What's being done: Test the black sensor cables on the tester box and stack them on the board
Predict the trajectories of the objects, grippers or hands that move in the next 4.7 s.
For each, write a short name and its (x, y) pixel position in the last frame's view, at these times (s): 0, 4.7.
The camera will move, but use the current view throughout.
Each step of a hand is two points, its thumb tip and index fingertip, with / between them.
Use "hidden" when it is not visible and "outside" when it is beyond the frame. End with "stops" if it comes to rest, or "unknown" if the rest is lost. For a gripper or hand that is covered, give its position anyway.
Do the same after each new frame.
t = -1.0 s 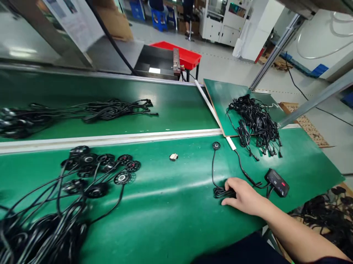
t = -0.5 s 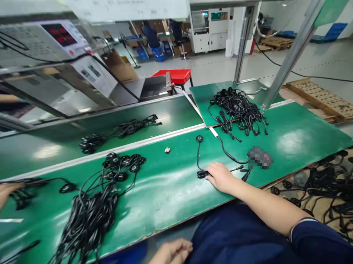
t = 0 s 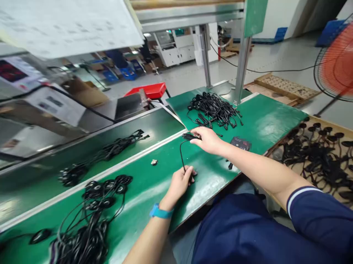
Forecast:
bunch of black sensor cables: (110, 152) (109, 114)
left hand: (193, 166)/(195, 173) (118, 126)/(112, 116)

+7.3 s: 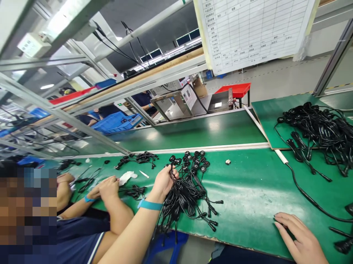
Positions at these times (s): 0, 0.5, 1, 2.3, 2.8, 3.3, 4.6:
bunch of black sensor cables: (183, 189) (161, 179) (142, 177) (268, 216) (273, 220) (270, 213) (277, 218)
left hand: (173, 162)/(174, 168) (141, 158)/(144, 160) (112, 151)/(119, 154) (240, 206)/(245, 213) (223, 193)/(225, 187) (232, 190)/(230, 180) (227, 191)/(221, 188)
right hand: (280, 229)/(276, 222) (279, 229)/(277, 222) (265, 222)/(264, 213) (279, 218)/(274, 217) (283, 237)/(286, 225) unknown

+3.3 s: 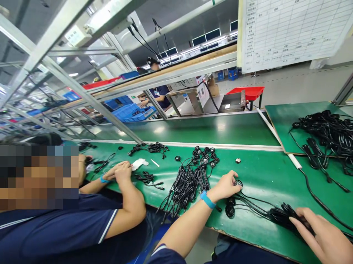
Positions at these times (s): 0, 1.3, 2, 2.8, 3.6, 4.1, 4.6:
bunch of black sensor cables: (280, 215) (289, 220) (287, 230) hidden hidden hidden hidden
black sensor cable: hidden (286, 206) (283, 208) (276, 187) stops
black sensor cable: hidden hidden hidden (285, 231) (285, 220) (267, 209) hidden
left hand: (241, 188)/(240, 178) (236, 188)/(231, 184) (231, 181)/(225, 177) (230, 192)/(224, 186) (228, 199)/(229, 199) (232, 199)/(231, 199) (223, 197)/(227, 194)

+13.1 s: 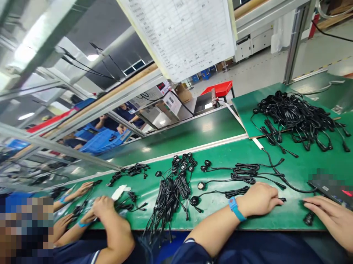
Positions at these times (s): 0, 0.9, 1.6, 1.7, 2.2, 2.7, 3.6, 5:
small pale metal piece: (201, 186) (201, 186) (201, 186) (201, 186) hidden hidden (203, 186) (201, 176)
left hand: (286, 207)/(275, 202) (296, 199)/(293, 198) (299, 199)/(298, 188) (302, 199)/(303, 192) (226, 189)/(223, 180) unknown
right hand: (308, 204)/(301, 200) (302, 198)/(293, 194) (305, 204)/(297, 198) (305, 203)/(297, 198) (334, 214)/(336, 207) (333, 216)/(340, 206) (330, 212)/(344, 204) (334, 214)/(342, 204)

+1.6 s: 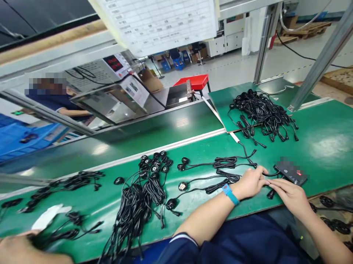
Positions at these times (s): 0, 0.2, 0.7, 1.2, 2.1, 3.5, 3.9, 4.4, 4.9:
small pale metal piece: (182, 186) (182, 186) hidden hidden (181, 187) (180, 177) (178, 174) (176, 165) (178, 169)
left hand: (270, 183)/(268, 174) (272, 182)/(272, 177) (208, 186)/(204, 178) unknown
right hand: (274, 186)/(267, 183) (273, 186)/(268, 183) (292, 191)/(294, 185) (292, 192)/(295, 183) (290, 189)/(298, 181) (292, 190)/(296, 181) (291, 190)/(295, 182) (291, 190)/(296, 181) (291, 190)/(298, 181)

